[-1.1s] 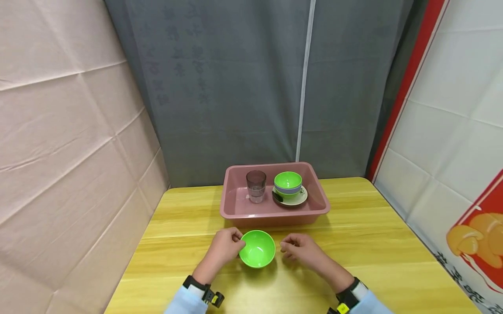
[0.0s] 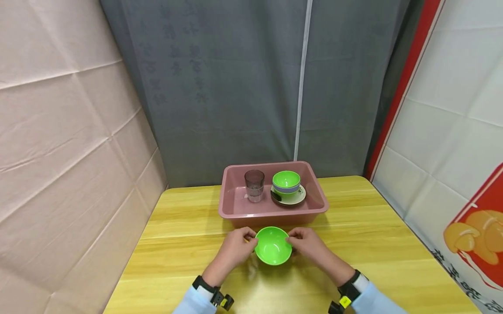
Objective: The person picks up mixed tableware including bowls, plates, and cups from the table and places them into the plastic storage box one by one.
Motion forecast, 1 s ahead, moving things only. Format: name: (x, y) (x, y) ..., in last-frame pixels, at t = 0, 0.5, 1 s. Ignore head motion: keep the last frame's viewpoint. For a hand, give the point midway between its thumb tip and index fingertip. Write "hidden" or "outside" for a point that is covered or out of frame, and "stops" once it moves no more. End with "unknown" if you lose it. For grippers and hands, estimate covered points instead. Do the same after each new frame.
green plastic bowl: (273, 246) (283, 233) hidden
left hand: (256, 242) (230, 236) unknown
right hand: (286, 243) (295, 229) unknown

